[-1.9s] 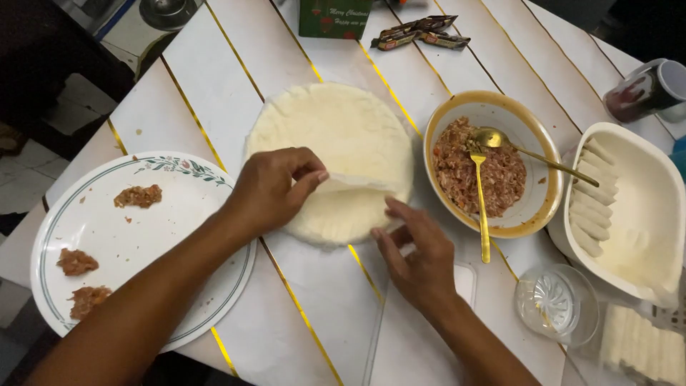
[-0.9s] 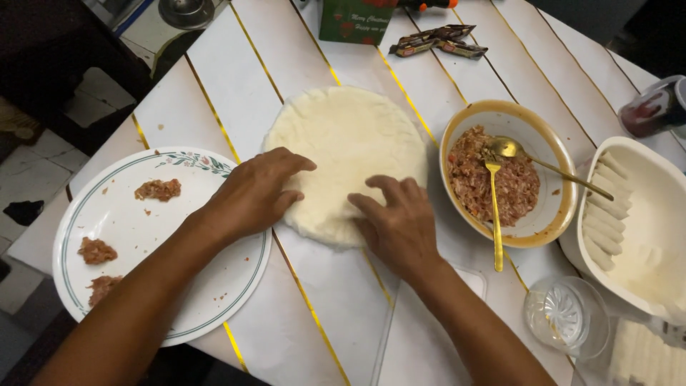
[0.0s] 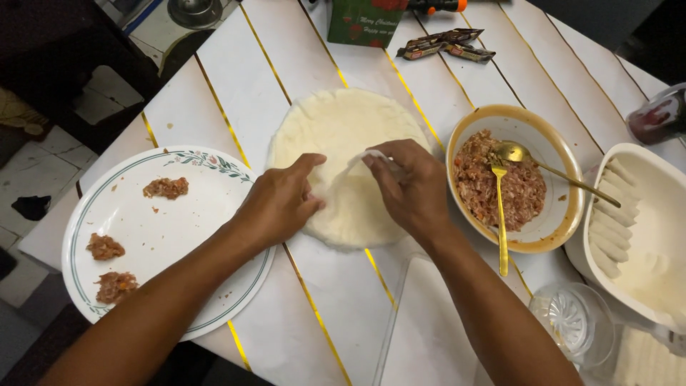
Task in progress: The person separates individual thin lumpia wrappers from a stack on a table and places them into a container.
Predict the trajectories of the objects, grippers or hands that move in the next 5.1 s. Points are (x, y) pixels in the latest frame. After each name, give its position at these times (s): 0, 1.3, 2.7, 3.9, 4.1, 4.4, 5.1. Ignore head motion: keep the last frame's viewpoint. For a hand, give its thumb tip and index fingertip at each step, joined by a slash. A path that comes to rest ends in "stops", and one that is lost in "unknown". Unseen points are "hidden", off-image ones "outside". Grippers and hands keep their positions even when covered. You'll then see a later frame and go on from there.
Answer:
thin translucent lumpia wrapper: (345, 155) (369, 142) (450, 221) (436, 351) (429, 351) (421, 346) (423, 349)
left hand: (318, 205)/(321, 161) (317, 200)/(314, 144) (475, 223)/(471, 215) (407, 354)/(408, 301) (403, 351)/(408, 304) (400, 352)/(415, 327) (412, 355)/(439, 337)
right hand: (367, 156)/(369, 153) (413, 88)/(412, 99) (457, 298)/(439, 277) (538, 346)/(443, 322) (522, 358)/(454, 319) (494, 383)/(468, 311) (499, 355)/(496, 319)

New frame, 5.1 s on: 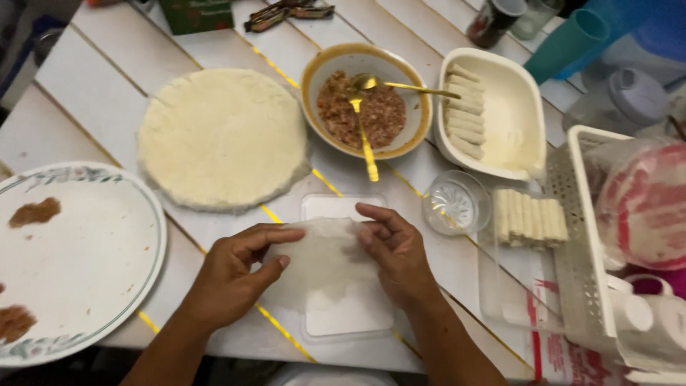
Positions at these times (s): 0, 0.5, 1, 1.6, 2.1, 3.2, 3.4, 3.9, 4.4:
thin translucent lumpia wrapper: (319, 263) (352, 244) (376, 223) (514, 124) (523, 113) (506, 127) stops
left hand: (285, 259)/(303, 235) (335, 247)/(354, 220) (389, 217)/(421, 195) (501, 100)/(531, 79) (512, 75)/(529, 72) (496, 50)/(513, 24) (458, 28)/outside (148, 118)/(131, 78) (183, 229)/(179, 177)
right hand: (360, 233)/(359, 209) (382, 234)/(379, 210) (433, 213)/(434, 193) (574, 99)/(582, 79) (580, 73)/(582, 63) (566, 94)/(581, 74) (559, 88)/(574, 68) (461, 77)/(472, 45) (267, 204)/(257, 179)

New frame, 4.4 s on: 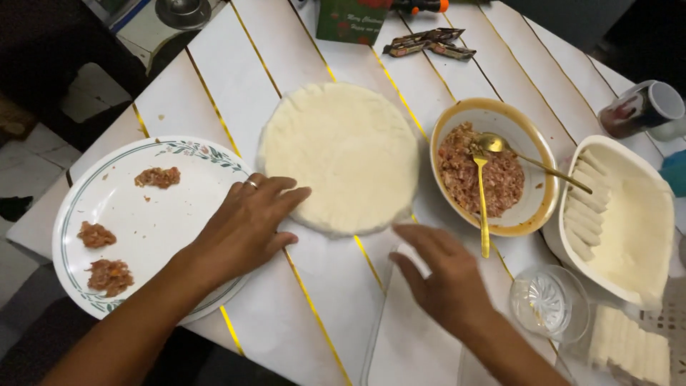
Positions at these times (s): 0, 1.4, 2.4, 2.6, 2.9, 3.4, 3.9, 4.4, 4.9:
left hand: (289, 240)/(306, 191) (315, 89)/(309, 75) (299, 110)/(293, 90) (289, 125)/(283, 98) (283, 131)/(279, 105) (273, 127)/(276, 102) (278, 119)/(282, 98) (268, 132)/(273, 108) (273, 127)/(270, 105)
right hand: (394, 255)/(396, 229) (399, 232)/(409, 203) (409, 224)/(420, 201) (408, 226)/(417, 200) (393, 234)/(412, 201) (345, 219)/(344, 206) (350, 212)/(346, 204) (327, 221)/(335, 203) (336, 229)/(344, 215)

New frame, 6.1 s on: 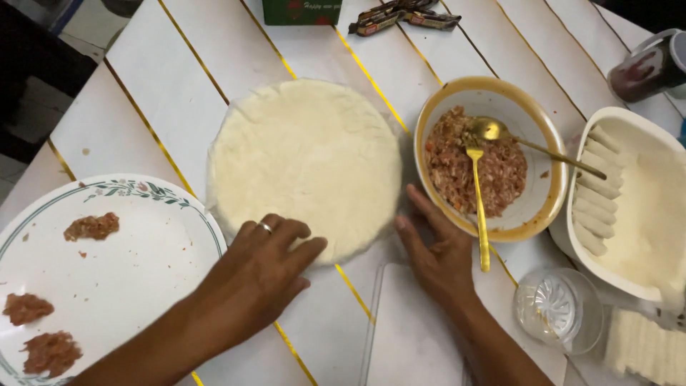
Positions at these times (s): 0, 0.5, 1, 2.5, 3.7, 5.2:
thin translucent lumpia wrapper: (305, 172) (305, 172) (305, 172) (305, 172) (320, 170) (326, 162)
left hand: (301, 283)/(322, 247) (284, 264)/(311, 244) (304, 259)/(311, 245) (376, 247)/(375, 243) (393, 221)/(387, 214) (334, 169)/(337, 169)
right hand: (399, 222)/(413, 189) (411, 173)/(417, 141) (397, 217)/(410, 180) (409, 211)/(416, 185) (410, 212)/(411, 204) (371, 257)/(380, 227)

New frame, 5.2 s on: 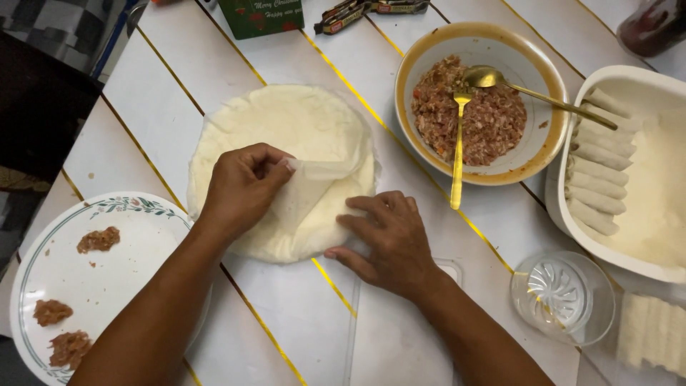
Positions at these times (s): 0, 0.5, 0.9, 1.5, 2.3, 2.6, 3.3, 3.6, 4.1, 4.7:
thin translucent lumpia wrapper: (300, 161) (306, 153) (308, 144) (293, 134) (270, 129) (265, 124) (298, 165) (267, 184) (294, 258) (374, 314)
left hand: (289, 167)/(294, 166) (313, 147)/(317, 142) (308, 131)/(313, 126) (299, 100)/(302, 101) (245, 76)/(250, 76) (239, 62)/(240, 64) (259, 177)/(266, 169) (244, 203)/(254, 206) (263, 295)/(220, 226) (351, 276)/(355, 258)
right hand: (329, 250)/(337, 220) (336, 233)/(338, 203) (339, 216)/(345, 181) (335, 203)/(357, 153) (337, 205)/(359, 153) (320, 211)/(328, 167) (347, 130)/(298, 134) (304, 123)/(267, 132) (304, 216)/(286, 206) (418, 279)/(398, 244)

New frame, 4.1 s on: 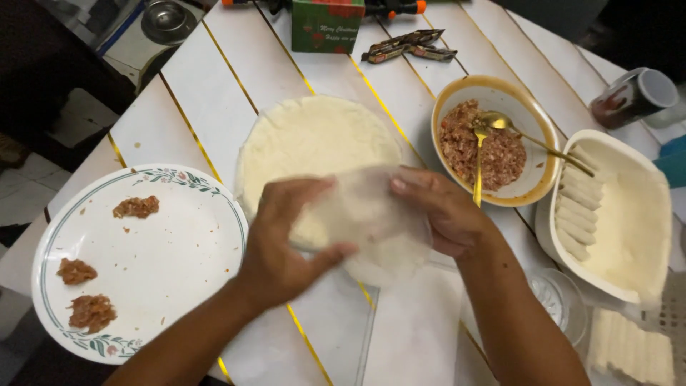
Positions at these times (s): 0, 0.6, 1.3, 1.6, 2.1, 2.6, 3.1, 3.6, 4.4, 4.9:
thin translucent lumpia wrapper: (373, 223) (413, 280) (465, 295) (548, 275) (596, 257) (665, 221) (650, 201) (621, 167) (592, 160) (592, 160)
left hand: (354, 246)/(330, 184) (408, 248)/(411, 235) (530, 276)/(532, 263) (645, 259)/(645, 256) outside outside (671, 146)/outside (618, 125)/(634, 121) (601, 108)/(608, 93) (578, 79)/(588, 57)
right hand: (392, 187)/(363, 183) (466, 254)/(447, 227) (537, 325)/(533, 281) (598, 312)/(656, 268) (657, 274)/(684, 253) outside outside outside/(684, 155) (666, 135)/(683, 121) (683, 156)/outside

